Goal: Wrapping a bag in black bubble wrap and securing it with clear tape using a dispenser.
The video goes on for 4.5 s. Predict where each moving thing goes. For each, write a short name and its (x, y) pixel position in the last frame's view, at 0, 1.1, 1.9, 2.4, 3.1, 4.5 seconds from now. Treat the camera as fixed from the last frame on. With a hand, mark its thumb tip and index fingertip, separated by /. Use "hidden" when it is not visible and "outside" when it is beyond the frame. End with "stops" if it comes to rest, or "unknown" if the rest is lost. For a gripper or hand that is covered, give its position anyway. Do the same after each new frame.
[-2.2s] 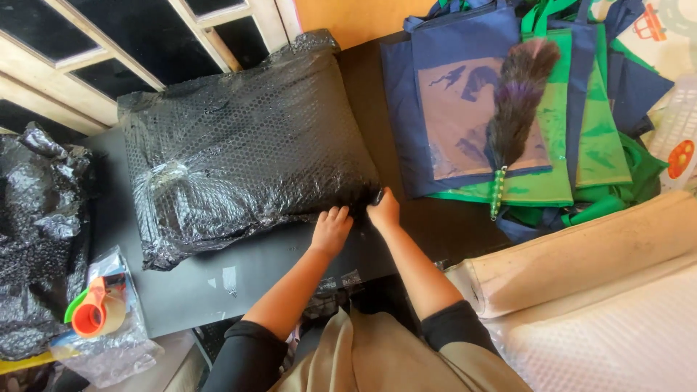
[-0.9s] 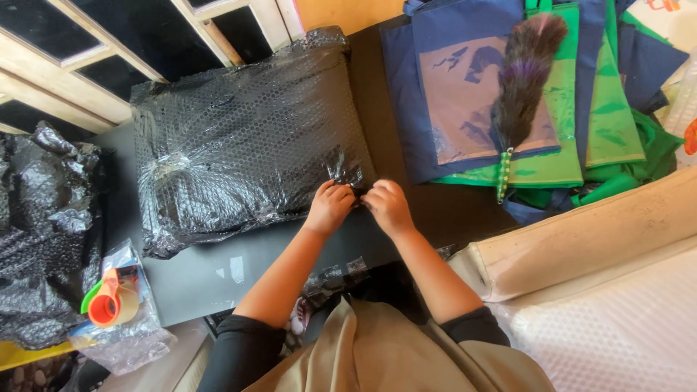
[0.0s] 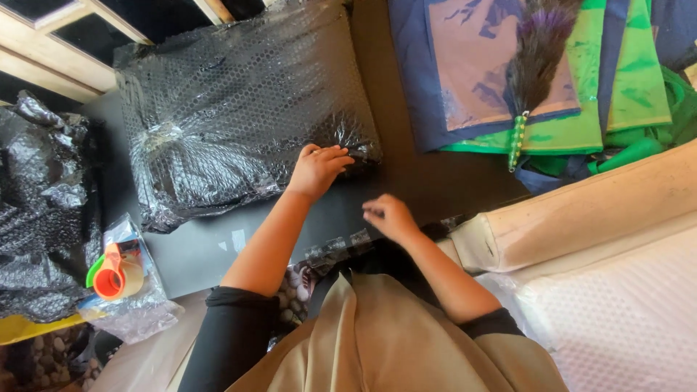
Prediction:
piece of clear tape: (359, 236) (363, 218) (353, 161) (350, 154) hidden hidden
left hand: (346, 168)/(349, 160) (344, 169)/(347, 163) (351, 174)/(348, 161) (353, 166)/(348, 163) (350, 171)/(350, 147) (278, 211)/(269, 209)
right hand: (366, 216)/(365, 208) (369, 222)/(376, 214) (359, 162)/(368, 162) (356, 150)/(366, 151) (361, 166)/(359, 146) (353, 125)/(373, 121)

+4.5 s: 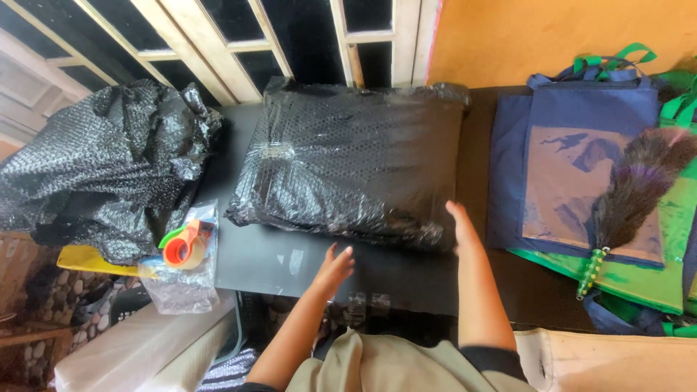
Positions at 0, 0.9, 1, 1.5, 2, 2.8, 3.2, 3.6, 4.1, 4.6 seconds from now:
bag wrapped in black bubble wrap: (351, 163) (294, 209) (302, 215) (391, 220) (358, 184) (334, 183) (336, 184) (336, 188) (330, 189) (327, 191)
left hand: (348, 250)/(335, 244) (255, 267)/(263, 262) (255, 269)/(259, 269) (268, 194)/(300, 193) (243, 247)/(267, 249) (244, 227)/(232, 226) (233, 233)/(215, 235) (289, 248)/(291, 253) (266, 217)/(282, 219) (270, 211)/(277, 210)
right hand: (447, 203)/(460, 205) (400, 223)/(407, 225) (407, 240)/(414, 241) (448, 334)/(451, 329) (255, 269)/(270, 247) (438, 234)/(454, 236) (442, 263)/(461, 262) (360, 281)/(378, 278) (331, 276)/(330, 271) (330, 222)/(330, 215)

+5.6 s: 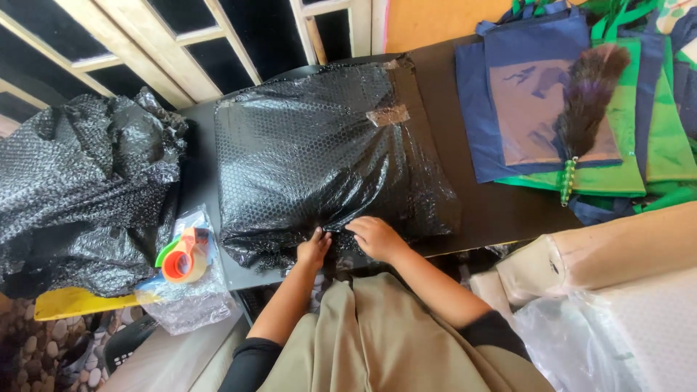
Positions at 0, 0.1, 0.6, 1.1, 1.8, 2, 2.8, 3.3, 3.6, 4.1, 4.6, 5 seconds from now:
bag wrapped in black bubble wrap: (330, 161) (329, 162) (332, 161) (331, 161) (328, 158) (330, 157) (330, 152) (329, 151) (331, 149) (333, 148) (330, 144) (332, 142)
left hand: (321, 228)/(323, 235) (320, 228)/(323, 233) (330, 230)/(332, 238) (344, 247)/(337, 221) (329, 236)/(334, 221) (331, 236)/(334, 222) (329, 224)/(331, 222) (328, 214)/(326, 213) (324, 210)/(325, 211) (324, 207)/(326, 207) (322, 210)/(347, 205) (321, 209)/(344, 204)
right hand: (356, 235)/(349, 226) (360, 233)/(351, 219) (361, 229)/(360, 215) (367, 253)/(364, 233) (363, 215)/(361, 215) (361, 213)/(361, 215) (361, 205)/(363, 204) (361, 206)/(362, 204) (361, 211)/(360, 210) (361, 220)/(351, 206) (370, 209)/(354, 194) (408, 247)/(411, 240)

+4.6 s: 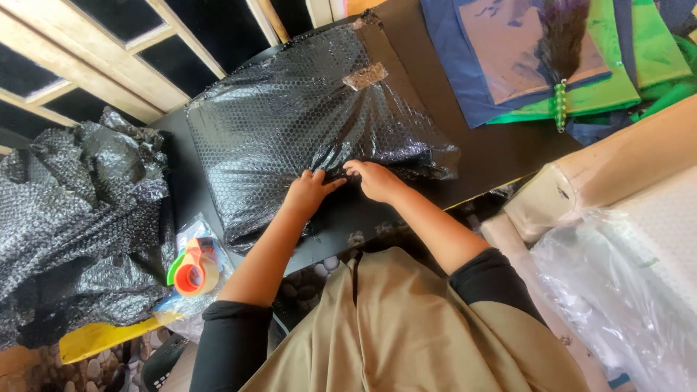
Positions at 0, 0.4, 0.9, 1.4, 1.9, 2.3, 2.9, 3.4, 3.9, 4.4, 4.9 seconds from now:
piece of clear tape: hidden (406, 221) (406, 221) (406, 221) (406, 225) (357, 208) (341, 184) (340, 183) hidden hidden hidden
left hand: (318, 192)/(342, 181) (316, 191)/(339, 181) (315, 192)/(339, 182) (314, 193)/(340, 181) (313, 191)/(339, 180) (315, 190)/(339, 180) (318, 190)/(336, 180) (316, 191)/(332, 182) (317, 191)/(332, 182) (318, 191)/(319, 176) (311, 197)/(330, 177)
right hand: (366, 179)/(346, 168) (412, 209)/(413, 202) (411, 221)/(412, 218) (421, 224)/(433, 222) (408, 226)/(411, 226) (363, 217)/(366, 207) (340, 186)/(343, 177) (343, 188)/(352, 176) (339, 176)/(339, 174) (340, 179)/(342, 176) (336, 172)/(336, 154)

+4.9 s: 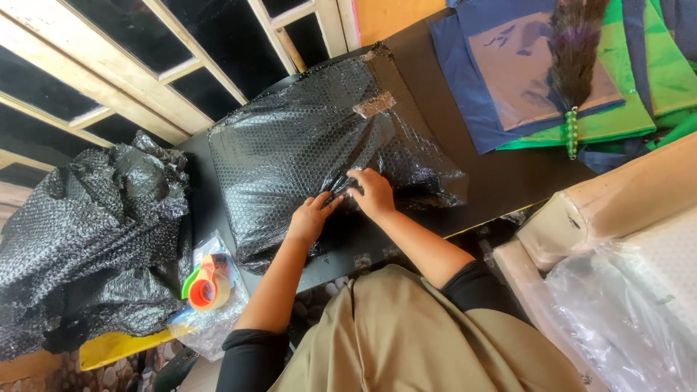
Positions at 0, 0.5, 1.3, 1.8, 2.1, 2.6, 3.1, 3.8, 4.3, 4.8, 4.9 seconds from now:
bag wrapped in black bubble wrap: (329, 150) (330, 150) (319, 150) (342, 138) (355, 136) (358, 139) (354, 144) (349, 144) (350, 136) stops
left hand: (322, 216)/(341, 197) (324, 217)/(335, 194) (255, 243)/(248, 250) (295, 240)/(289, 239) (296, 250)/(286, 252) (302, 270)/(291, 264) (305, 261)/(294, 261) (310, 266)/(309, 245) (322, 267)/(314, 242) (311, 248)/(299, 255) (304, 248)/(293, 257)
right hand: (347, 193)/(348, 175) (352, 212)/(336, 196) (419, 153)/(435, 135) (442, 150)/(444, 137) (337, 257)/(323, 249) (326, 248)/(320, 243) (327, 254)/(311, 246) (338, 242)/(333, 244) (311, 253)/(322, 258) (307, 238)/(305, 235) (308, 237)/(304, 234)

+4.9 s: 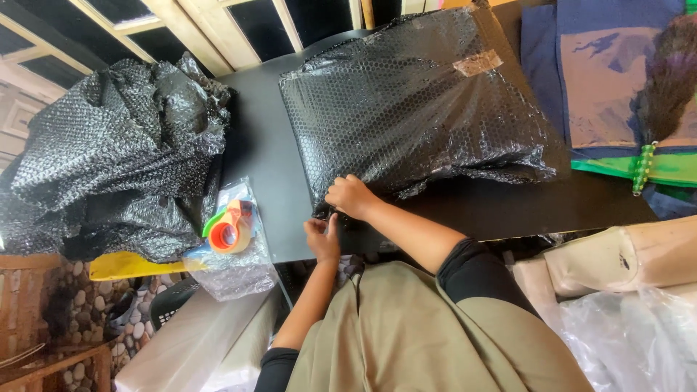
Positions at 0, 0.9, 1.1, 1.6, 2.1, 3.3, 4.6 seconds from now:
piece of clear tape: (421, 241) (421, 241) (421, 241) (421, 241) (421, 241) (421, 241) (345, 222)
left hand: (334, 216)/(320, 223) (330, 201)/(333, 204) (331, 202)/(331, 204) (323, 208)/(319, 206) (320, 202)/(331, 196) stops
right hand: (339, 206)/(337, 203) (333, 219)/(342, 204) (341, 217)/(343, 208) (338, 200)/(344, 201) (353, 182)/(357, 177) (430, 235)/(431, 226) (349, 229)/(354, 223)

